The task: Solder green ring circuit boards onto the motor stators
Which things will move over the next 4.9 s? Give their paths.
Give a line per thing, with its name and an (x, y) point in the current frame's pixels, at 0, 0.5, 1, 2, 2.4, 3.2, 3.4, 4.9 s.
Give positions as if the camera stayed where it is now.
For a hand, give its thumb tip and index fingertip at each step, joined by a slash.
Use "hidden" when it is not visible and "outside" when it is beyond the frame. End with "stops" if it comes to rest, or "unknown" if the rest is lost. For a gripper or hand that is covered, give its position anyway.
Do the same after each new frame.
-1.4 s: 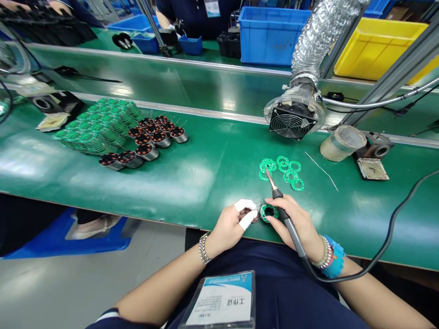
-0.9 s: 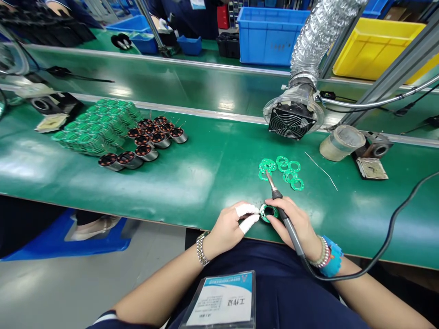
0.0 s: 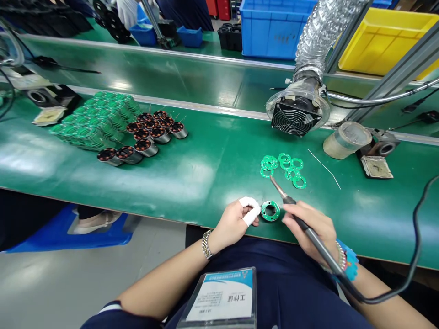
soldering iron: (302, 222) (316, 238) (315, 238) (293, 218) (293, 219) (299, 218) (288, 218) (319, 242)
left hand: (261, 210)/(259, 214) (261, 209)/(259, 214) (261, 209)/(259, 214) (262, 219)/(262, 226) (261, 221)/(261, 220) (270, 214)/(266, 216) (270, 215)/(265, 215) (265, 211)/(262, 213)
right hand: (286, 220)/(280, 209) (297, 230)/(286, 225) (297, 230)/(286, 225) (276, 219)/(277, 203) (276, 219)/(277, 203) (280, 216)/(280, 202) (277, 212)/(270, 205) (301, 234)/(289, 228)

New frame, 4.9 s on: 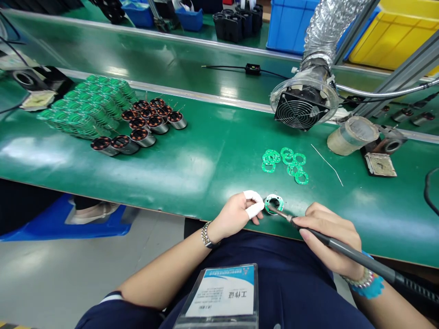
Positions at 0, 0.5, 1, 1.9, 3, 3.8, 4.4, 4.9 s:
soldering iron: (324, 239) (392, 183) (312, 211) (295, 210) stops
left hand: (267, 206)/(264, 208) (268, 206)/(263, 210) (270, 209)/(263, 207) (262, 215)/(266, 205) (263, 209)/(261, 212) (275, 205)/(267, 202) (269, 208)/(265, 210) (260, 211)/(266, 205)
right hand: (305, 230)/(293, 224) (368, 169)/(369, 159) (292, 213)/(296, 194) (277, 215)/(278, 197) (277, 215)/(279, 198) (278, 215)/(278, 199) (276, 214)/(277, 196) (276, 211)/(278, 194)

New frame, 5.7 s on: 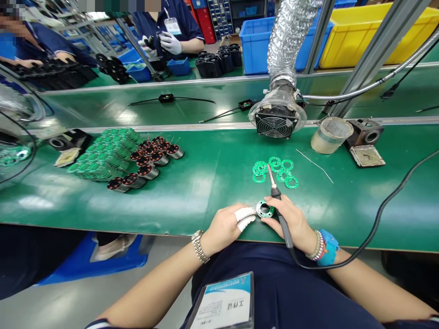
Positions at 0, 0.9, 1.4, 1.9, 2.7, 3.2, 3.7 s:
soldering iron: (282, 216) (288, 213) (283, 214) (282, 215) (282, 215) (282, 215) (313, 193)
left hand: (253, 219)/(258, 214) (262, 214)/(259, 216) (254, 219)/(256, 214) (258, 212)/(257, 218) (262, 210)/(258, 216) (267, 210)/(259, 213) (270, 229)/(269, 200)
right hand: (265, 218)/(264, 203) (269, 218)/(268, 199) (266, 219)/(266, 203) (266, 219)/(265, 205) (266, 219)/(265, 205) (266, 219)/(265, 204) (292, 193)/(295, 180)

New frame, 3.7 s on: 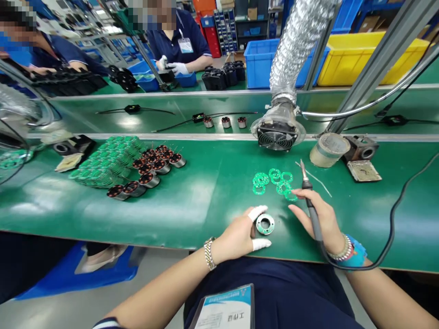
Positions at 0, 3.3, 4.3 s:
soldering iron: (311, 208) hidden (328, 190)
motor stator with green ring board: (264, 225) (167, 132) (167, 132)
bunch of copper-wound stators: (226, 122) (222, 123) (178, 162)
left hand: (269, 245)/(268, 214) (222, 127)/(224, 123) (184, 168)/(185, 162)

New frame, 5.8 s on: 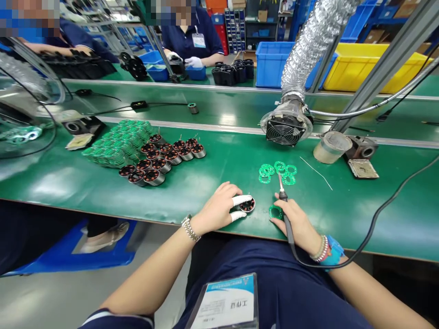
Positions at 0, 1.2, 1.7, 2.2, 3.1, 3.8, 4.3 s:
soldering iron: (287, 218) (285, 219) (320, 228) (315, 227) stops
copper-wound motor stator: (246, 205) (256, 220) (257, 212) stops
left hand: (246, 211)/(251, 200) (258, 227)/(261, 212) (260, 221)/(263, 206) stops
right hand: (274, 219)/(272, 206) (274, 216)/(271, 209) (304, 224)/(298, 214) (298, 222)/(293, 217) stops

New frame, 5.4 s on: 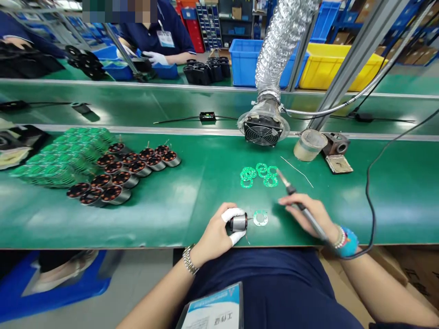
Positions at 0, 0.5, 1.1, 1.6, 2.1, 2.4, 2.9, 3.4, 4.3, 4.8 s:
soldering iron: (303, 210) (290, 217) (271, 207) (250, 209) (267, 211) (264, 214) (260, 208) (259, 214) (258, 216) (249, 216)
green ring circuit board: (260, 218) (267, 213) (256, 204) (239, 215) (240, 215) (238, 217) (236, 219) (238, 217) stops
left hand: (242, 228)/(245, 214) (249, 232)/(247, 207) (249, 227)/(239, 208) (244, 224)/(235, 209) (241, 228)/(243, 201) (238, 228)/(239, 205) (235, 229)/(237, 207) (240, 229)/(240, 205) (229, 221)/(231, 218) (239, 215)/(235, 216)
right hand: (289, 207)/(284, 201) (274, 216)/(272, 208) (251, 214)/(250, 198) (234, 229)/(232, 205) (253, 212)/(247, 201) (254, 212)/(248, 204) (251, 212)/(246, 195) (253, 215)/(244, 206) (245, 221)/(242, 207) (240, 214)/(229, 208)

